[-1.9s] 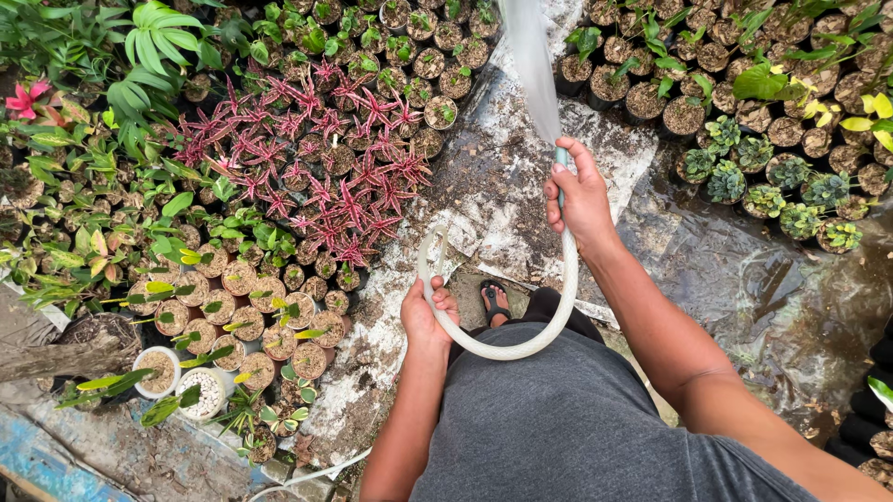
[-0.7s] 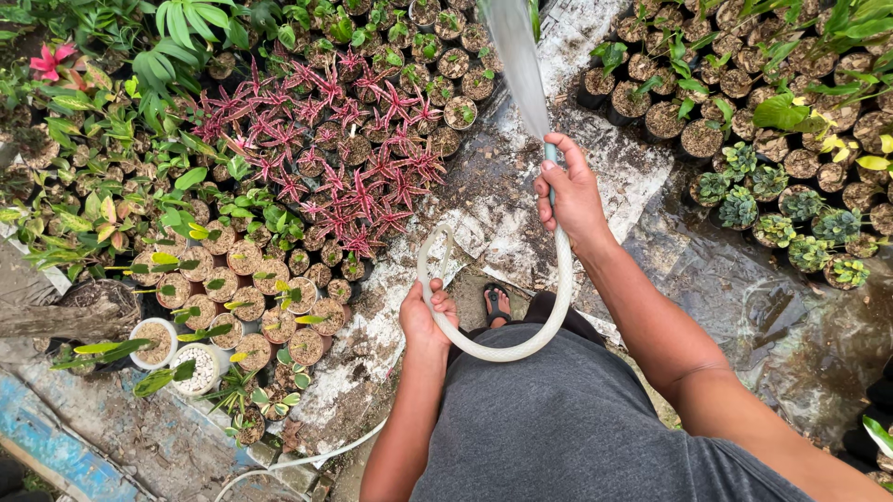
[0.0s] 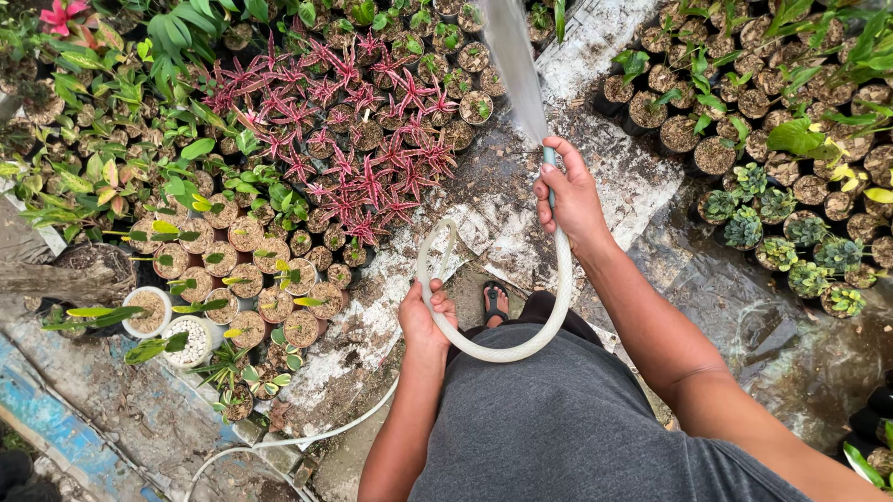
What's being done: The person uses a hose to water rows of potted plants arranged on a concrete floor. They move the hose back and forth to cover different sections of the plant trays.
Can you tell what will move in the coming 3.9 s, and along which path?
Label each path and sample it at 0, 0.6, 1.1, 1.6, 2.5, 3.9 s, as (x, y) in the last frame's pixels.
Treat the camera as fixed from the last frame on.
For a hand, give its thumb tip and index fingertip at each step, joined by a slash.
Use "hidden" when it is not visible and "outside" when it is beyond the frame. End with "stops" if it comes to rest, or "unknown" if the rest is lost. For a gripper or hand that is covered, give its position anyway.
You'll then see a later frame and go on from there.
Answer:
right hand: (545, 166)/(542, 142) (522, 170)/(515, 147) (487, 169)/(478, 149) (468, 168)/(458, 150) (468, 179)/(457, 163) (520, 183)/(514, 167)

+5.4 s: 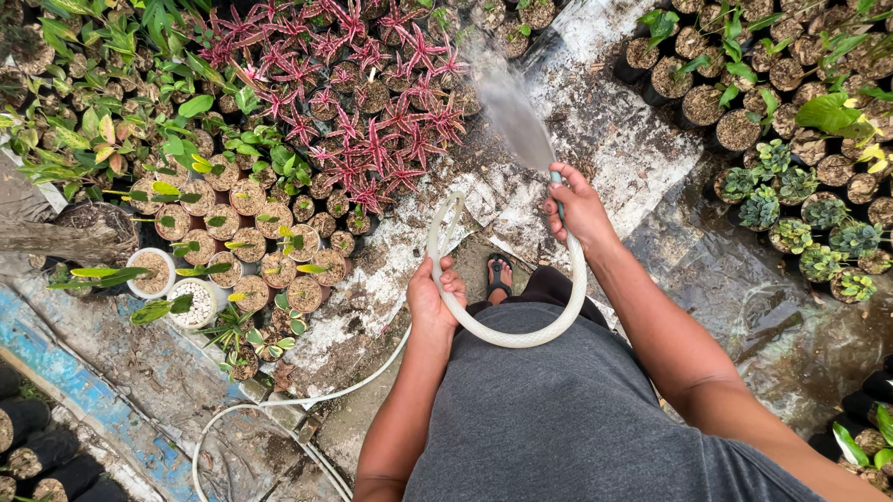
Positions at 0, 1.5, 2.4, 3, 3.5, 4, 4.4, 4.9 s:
left hand: (427, 257)/(438, 251) (426, 259)/(439, 256) (423, 258)/(434, 254) (421, 258)/(434, 255) (418, 261)/(430, 259) (398, 281)/(409, 279) (400, 288)/(406, 282) (393, 288)/(406, 286)
right hand: (554, 186)/(548, 169) (595, 184)/(599, 162) (564, 176)/(561, 157) (563, 168)/(561, 147) (567, 162)/(560, 141) (510, 181)/(502, 165) (509, 196)/(502, 182) (506, 213)/(500, 200)

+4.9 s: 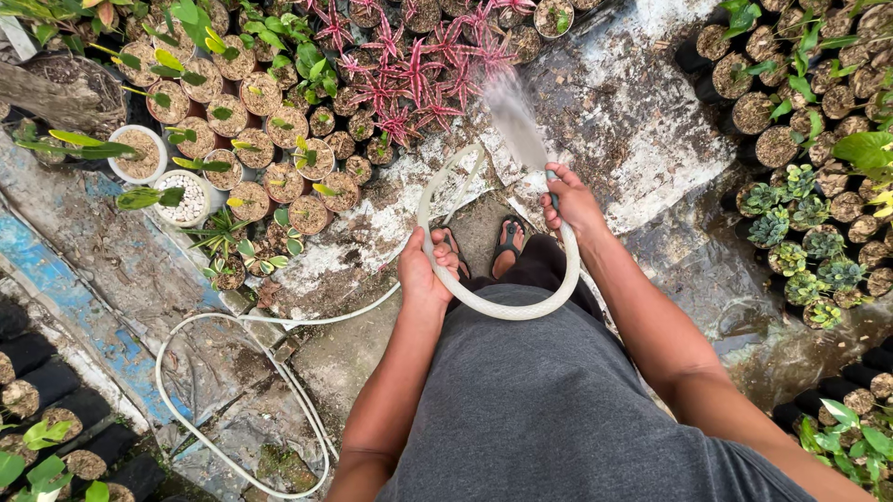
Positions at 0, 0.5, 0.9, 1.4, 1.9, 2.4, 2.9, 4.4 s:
white garden hose: (508, 312) (515, 316) (547, 306) (547, 298) (515, 318) (492, 335) (489, 340) (480, 339)
left hand: (414, 228)/(428, 230) (402, 248)/(412, 249) (426, 272)/(427, 263) (413, 291)/(427, 281) (388, 286)/(402, 280) (370, 296)/(382, 289) (372, 300)/(384, 295) (366, 290)/(376, 285)
right hand: (550, 180)/(546, 166) (509, 186)/(500, 173) (500, 167)/(487, 158) (495, 160)/(484, 151) (487, 155)/(475, 139) (467, 152)/(457, 131) (456, 150)/(445, 131) (521, 136)/(519, 111)

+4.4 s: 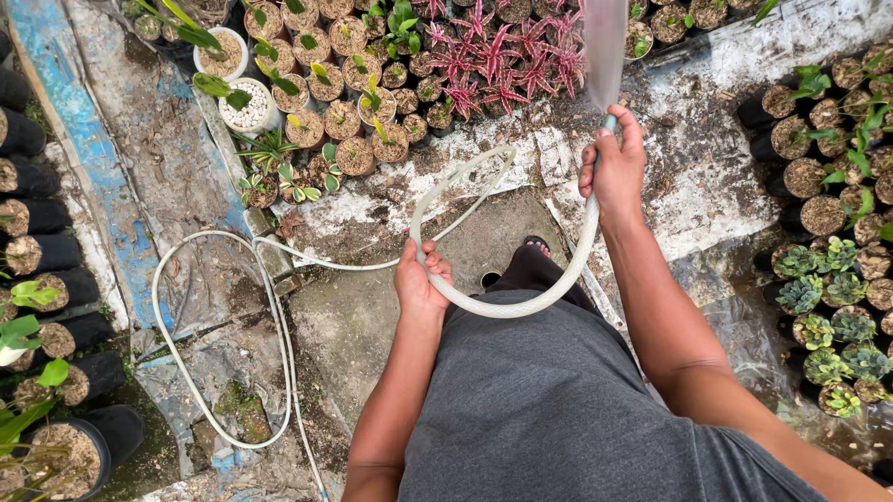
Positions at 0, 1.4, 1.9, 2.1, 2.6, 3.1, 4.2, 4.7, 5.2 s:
white garden hose: (505, 311) (549, 320) (554, 321) (554, 321) (557, 321) (561, 325) (557, 329) (553, 326) (550, 325)
left hand: (408, 240)/(419, 238) (429, 273)/(439, 265) (433, 273)/(444, 267) (433, 272)/(444, 267) (435, 271)/(447, 264) (437, 272)/(449, 265) (434, 276)/(446, 270) stops
right hand: (604, 129)/(608, 107) (526, 130)/(514, 115) (529, 128)/(516, 113) (527, 131)/(515, 118) (527, 148)/(514, 134) (525, 170)/(511, 158) (515, 185)/(501, 175) (529, 182)/(516, 170) (534, 141)/(523, 127)

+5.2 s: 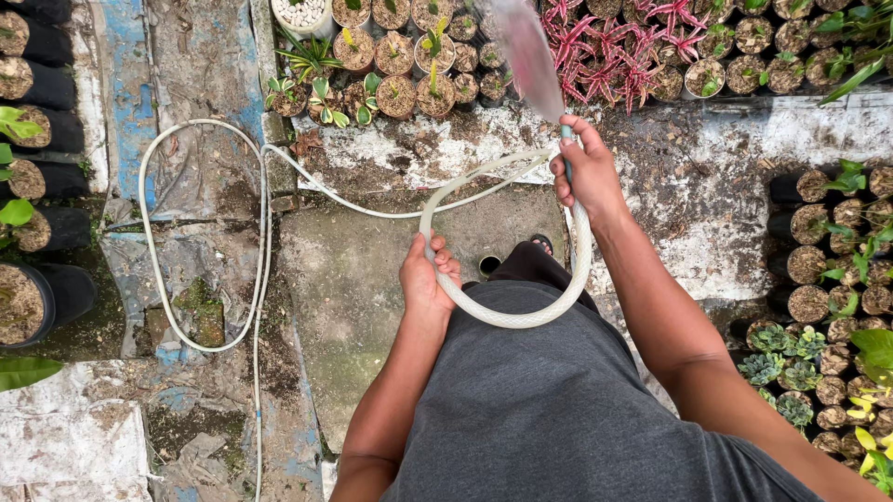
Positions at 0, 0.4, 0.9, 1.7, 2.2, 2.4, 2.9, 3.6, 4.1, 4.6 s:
right hand: (565, 139)/(559, 121) (572, 128)/(569, 105) (551, 127)/(545, 107) (529, 122)/(519, 101) (524, 123)/(513, 103) (520, 128)/(507, 112) (510, 147)/(496, 133) (514, 148)/(501, 133) (536, 124)/(525, 106) (528, 140)/(517, 123)

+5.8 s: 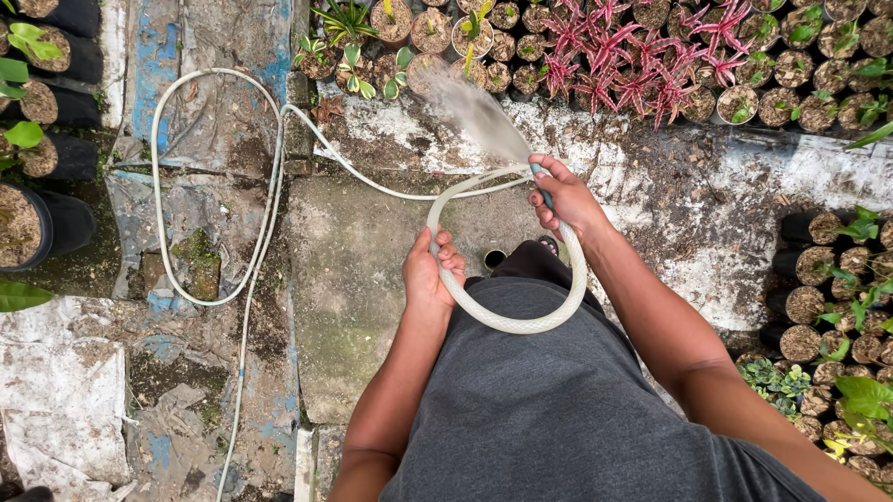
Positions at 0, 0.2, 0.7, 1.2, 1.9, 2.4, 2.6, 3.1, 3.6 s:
right hand: (538, 175)/(528, 161) (543, 169)/(534, 152) (566, 136)/(558, 117) (588, 118)/(583, 93) (558, 125)/(551, 102) (543, 132)/(535, 110) (524, 135)/(514, 113) (519, 131)/(507, 111) (516, 136)/(504, 117)

